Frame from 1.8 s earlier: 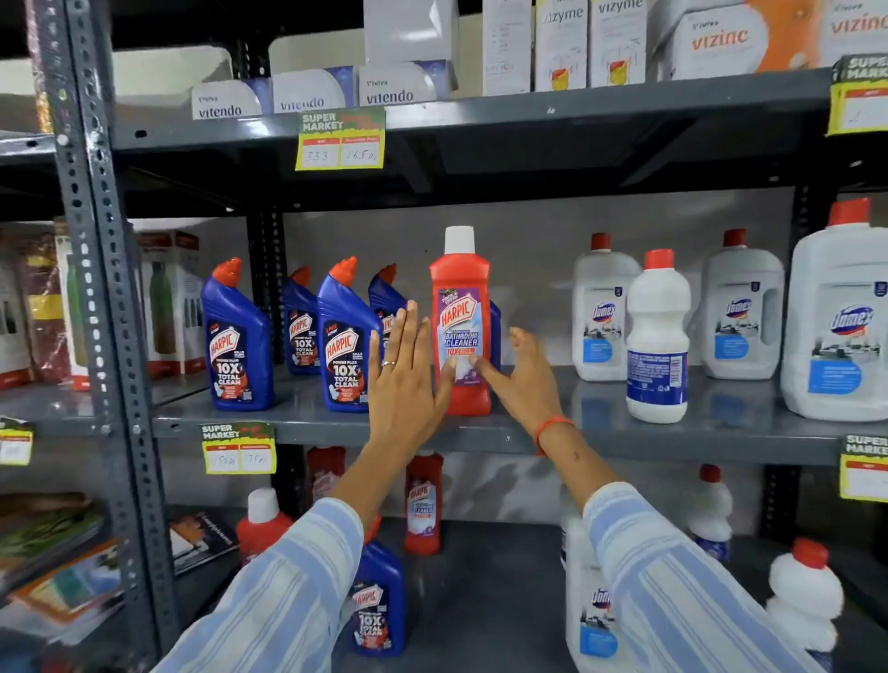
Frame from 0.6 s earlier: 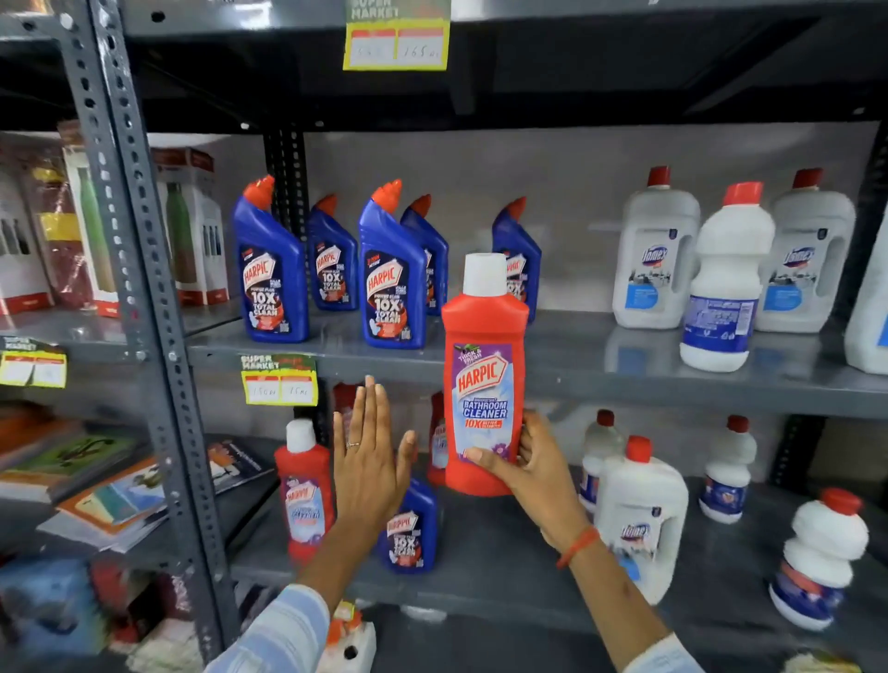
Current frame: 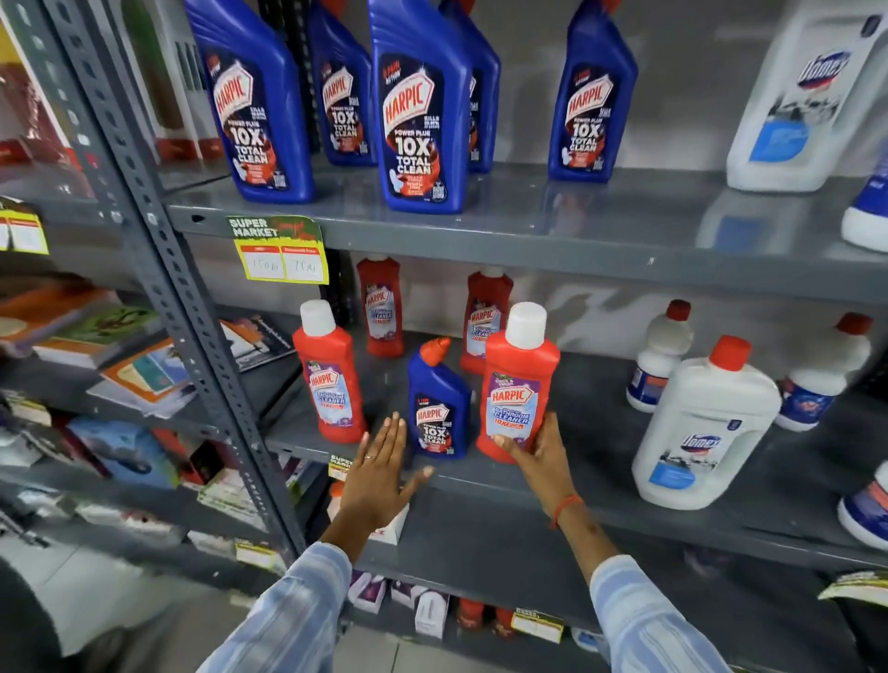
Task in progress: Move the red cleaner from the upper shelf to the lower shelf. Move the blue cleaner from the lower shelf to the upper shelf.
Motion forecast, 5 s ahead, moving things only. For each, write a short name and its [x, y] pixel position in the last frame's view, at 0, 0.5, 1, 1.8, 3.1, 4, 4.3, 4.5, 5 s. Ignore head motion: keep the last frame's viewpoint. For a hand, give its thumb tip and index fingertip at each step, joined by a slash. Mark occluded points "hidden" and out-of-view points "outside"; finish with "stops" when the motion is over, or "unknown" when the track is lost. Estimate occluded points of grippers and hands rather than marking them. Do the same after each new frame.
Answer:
blue Harpic toilet cleaner bottle: [438, 405] [438, 405] [442, 403] [463, 376] [596, 95] [603, 96] [608, 97] [607, 95] [602, 105]
left hand: [427, 462]/[397, 426] [425, 465]/[399, 447] [387, 474]/[384, 461] [394, 424]/[401, 415] [509, 230]/[481, 185] [507, 231]/[480, 187] [509, 236]/[481, 189] [508, 227]/[480, 185] [625, 206]/[574, 137]
right hand: [497, 443]/[519, 412] [492, 445]/[515, 416] [402, 435]/[463, 424] [409, 417]/[493, 399] [524, 144]/[649, 140] [534, 146]/[654, 143] [541, 148]/[661, 140] [536, 148]/[660, 138] [703, 156]/[813, 125]

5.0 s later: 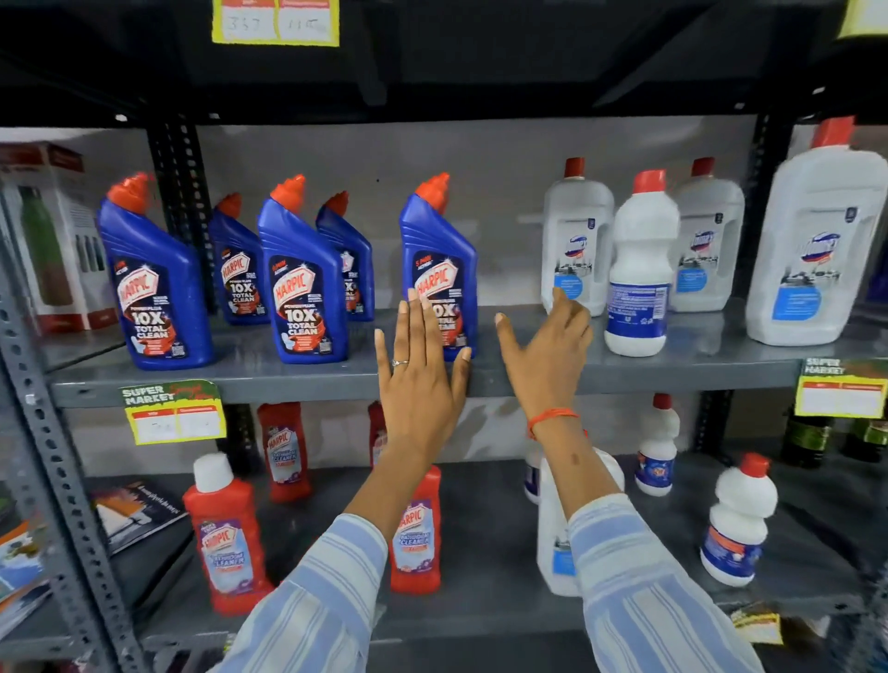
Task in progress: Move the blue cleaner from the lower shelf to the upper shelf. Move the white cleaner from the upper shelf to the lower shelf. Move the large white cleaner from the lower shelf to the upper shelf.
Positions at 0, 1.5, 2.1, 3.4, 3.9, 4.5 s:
small white cleaner bottle with red cap: [642, 266] [672, 484] [650, 513] [713, 533] stops
large white Domex cleaner bottle: [562, 527] [562, 527] [562, 527] [729, 353] [674, 240] [647, 240]
left hand: [463, 346]/[422, 303] [553, 553]/[524, 526] [535, 589]/[505, 558] [590, 372]/[574, 335] [589, 358]/[550, 320] [583, 356]/[542, 331]
right hand: [505, 311]/[561, 289] [641, 531]/[681, 501] [625, 558]/[670, 532] [669, 428]/[731, 379] [618, 276]/[701, 236] [591, 278]/[656, 259]

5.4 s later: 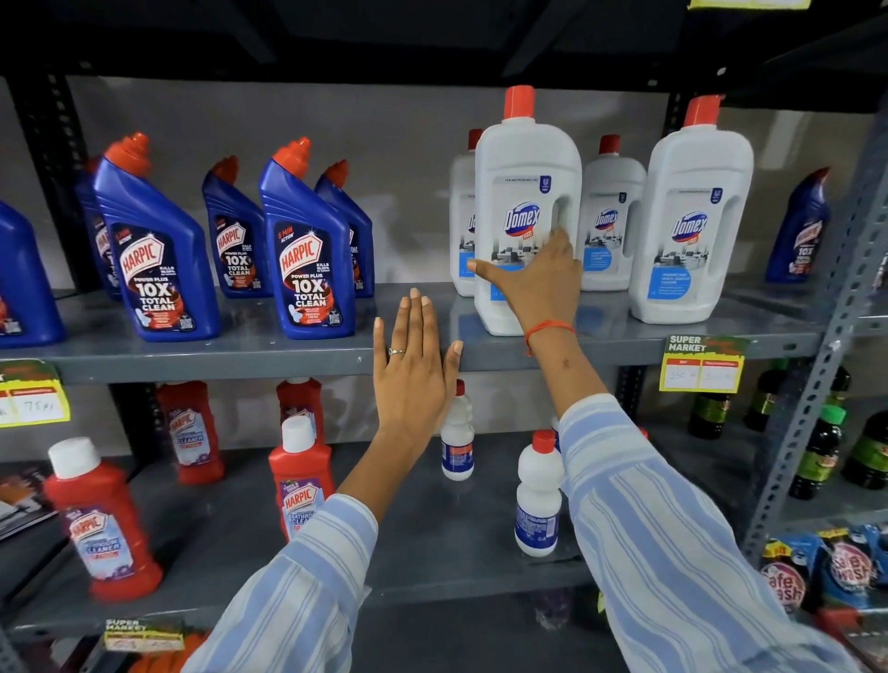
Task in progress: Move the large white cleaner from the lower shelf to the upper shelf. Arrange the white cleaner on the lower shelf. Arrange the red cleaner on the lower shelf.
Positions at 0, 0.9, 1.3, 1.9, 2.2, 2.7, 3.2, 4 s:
red Harpic bathroom cleaner bottle: [301, 486] [301, 486] [301, 486] [301, 486] [301, 486] [301, 486] [256, 502] [261, 504]
small white cleaner bottle with red cap: [538, 495] [540, 481] [526, 490] [485, 498] [486, 489] [487, 498] stops
large white Domex cleaner bottle: [526, 215] [523, 242] stops
left hand: [452, 340]/[419, 302] [478, 542]/[444, 495] [449, 596]/[428, 529] [446, 603]/[429, 530] [434, 541]/[423, 497] [275, 567]/[248, 515] [238, 618]/[221, 555] [237, 610]/[220, 549]
right hand: [471, 259]/[549, 235] [509, 494]/[564, 471] [500, 536]/[531, 498] [461, 547]/[500, 507] [463, 512]/[489, 500] [296, 552]/[331, 515] [253, 576]/[287, 528] [263, 571]/[291, 515]

